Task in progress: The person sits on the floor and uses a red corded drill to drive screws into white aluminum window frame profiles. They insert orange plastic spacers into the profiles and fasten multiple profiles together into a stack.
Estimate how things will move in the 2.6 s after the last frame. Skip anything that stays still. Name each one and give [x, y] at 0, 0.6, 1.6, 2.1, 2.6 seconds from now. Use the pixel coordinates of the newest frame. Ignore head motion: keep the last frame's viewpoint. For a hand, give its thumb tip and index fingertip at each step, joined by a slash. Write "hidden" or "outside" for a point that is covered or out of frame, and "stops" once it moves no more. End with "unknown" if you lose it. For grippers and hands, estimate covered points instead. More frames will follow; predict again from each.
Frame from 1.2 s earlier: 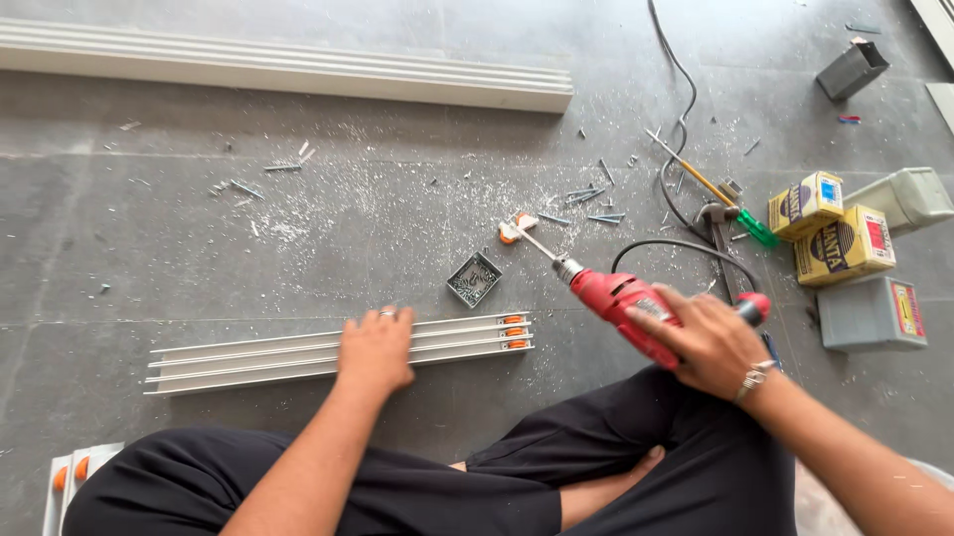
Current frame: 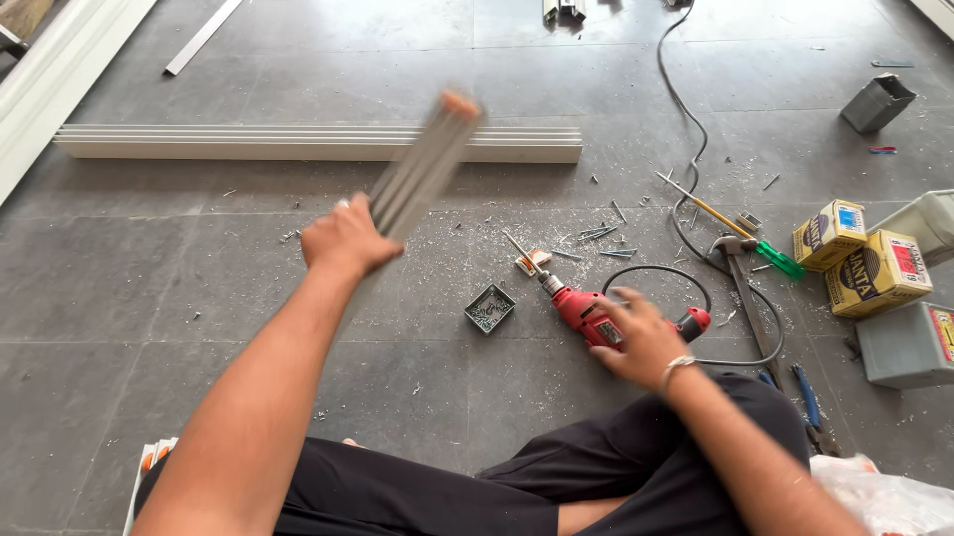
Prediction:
bunch of short white aluminum profiles: [400, 201] [363, 342] [369, 391] stops
orange and white plastic spacer: [538, 258] [538, 258] [527, 261] [543, 262] [555, 385]
left hand: [399, 250]/[360, 216] [358, 313]/[330, 351] [481, 406]/[459, 349] [475, 447]/[504, 359] [463, 430]/[486, 352]
right hand: [594, 353]/[592, 294] [505, 394]/[487, 344] [521, 271]/[525, 250] [535, 266]/[541, 258] [554, 395]/[557, 383]

